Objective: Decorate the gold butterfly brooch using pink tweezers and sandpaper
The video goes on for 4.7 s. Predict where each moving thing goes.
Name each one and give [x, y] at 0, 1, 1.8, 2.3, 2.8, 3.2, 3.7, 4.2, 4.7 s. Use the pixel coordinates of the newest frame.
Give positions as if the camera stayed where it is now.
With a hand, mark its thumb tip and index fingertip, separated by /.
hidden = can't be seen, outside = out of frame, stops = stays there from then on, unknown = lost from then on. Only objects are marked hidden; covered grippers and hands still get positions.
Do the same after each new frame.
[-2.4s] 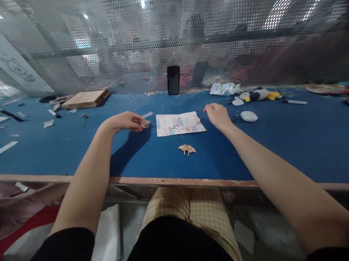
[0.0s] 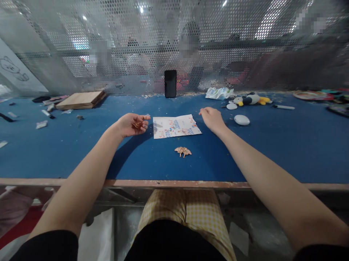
left hand: [144, 123]/[149, 119] [174, 140]/[173, 135] [181, 162]/[186, 148] [179, 155]/[184, 150] [178, 154]/[185, 148] [179, 153]/[185, 148] [178, 154]/[184, 147] [178, 154]/[184, 148] [176, 152]/[183, 147]

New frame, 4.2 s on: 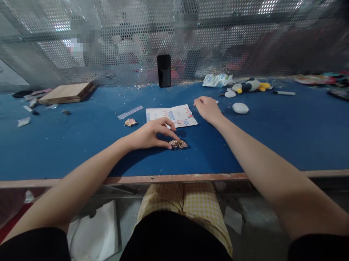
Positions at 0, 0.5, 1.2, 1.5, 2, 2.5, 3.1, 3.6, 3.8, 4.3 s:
left hand: [172, 147]/[179, 140] [171, 145]/[179, 140] [150, 114]/[160, 114] [153, 120]/[158, 118] [156, 120]/[158, 119] [153, 121]/[161, 121] [160, 125]/[164, 125] [160, 125]/[165, 125] [164, 125]/[165, 128] [166, 122]/[167, 125]
right hand: [196, 100]/[193, 107] [196, 100]/[194, 107] [199, 99]/[196, 103] [193, 106]/[194, 109] [192, 109]/[191, 111] [173, 126]/[172, 128] [176, 126]/[173, 128] [176, 128]/[175, 129] [174, 124]/[172, 124] [169, 121]/[169, 121]

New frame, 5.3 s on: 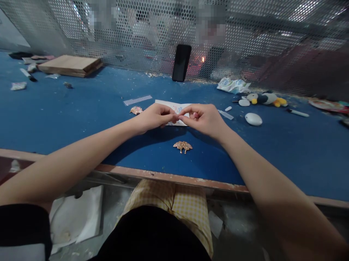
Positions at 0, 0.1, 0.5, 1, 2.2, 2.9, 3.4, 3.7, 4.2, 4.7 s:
pink tweezers: [195, 115] [195, 115] [195, 115] [194, 116] [199, 117] [192, 133] stops
left hand: [178, 117]/[176, 124] [178, 117]/[176, 124] [178, 117]/[175, 123] [177, 118]/[174, 125] [175, 127]/[180, 128] [174, 144]/[177, 141] [175, 144]/[174, 140] stops
right hand: [181, 118]/[179, 118] [181, 118]/[180, 118] [180, 118]/[180, 117] [180, 120]/[180, 120] [184, 126]/[185, 127] [183, 145]/[182, 146] stops

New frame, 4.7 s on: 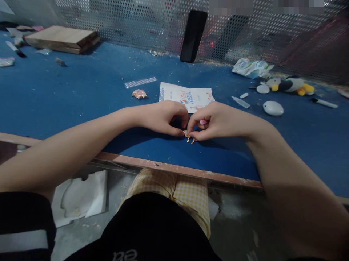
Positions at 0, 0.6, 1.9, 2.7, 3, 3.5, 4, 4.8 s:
pink tweezers: [203, 122] [204, 122] [202, 123] [202, 121] [201, 121] [200, 121] [199, 121] [209, 110]
left hand: [182, 134]/[181, 130] [182, 134]/[181, 130] [181, 134]/[181, 130] [182, 134]/[181, 130] [180, 134]/[182, 130] [180, 134]/[188, 138] [179, 133]/[188, 141] [183, 134]/[182, 139]
right hand: [192, 137]/[189, 136] [191, 137]/[190, 137] [191, 136]/[190, 138] [193, 136]/[191, 135] [193, 137]/[198, 134] [192, 136]/[204, 128] [192, 137]/[202, 128] [194, 125]/[208, 122]

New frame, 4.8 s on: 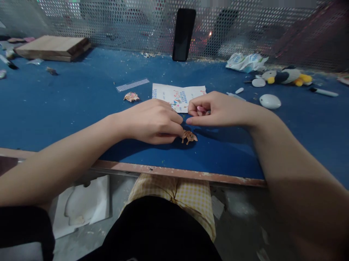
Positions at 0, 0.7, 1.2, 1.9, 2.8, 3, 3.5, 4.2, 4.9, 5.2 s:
pink tweezers: [201, 109] [198, 111] [198, 112] [208, 85] [198, 124] [197, 125] stops
left hand: [176, 135]/[176, 140] [179, 137]/[175, 138] [179, 130]/[176, 132] [178, 142]/[180, 136] [176, 142]/[185, 137] stops
right hand: [187, 125]/[201, 121] [186, 125]/[200, 122] [188, 125]/[200, 123] [204, 71]/[194, 90] [190, 137]/[197, 134] [188, 137]/[196, 132] [186, 138]/[194, 134] stops

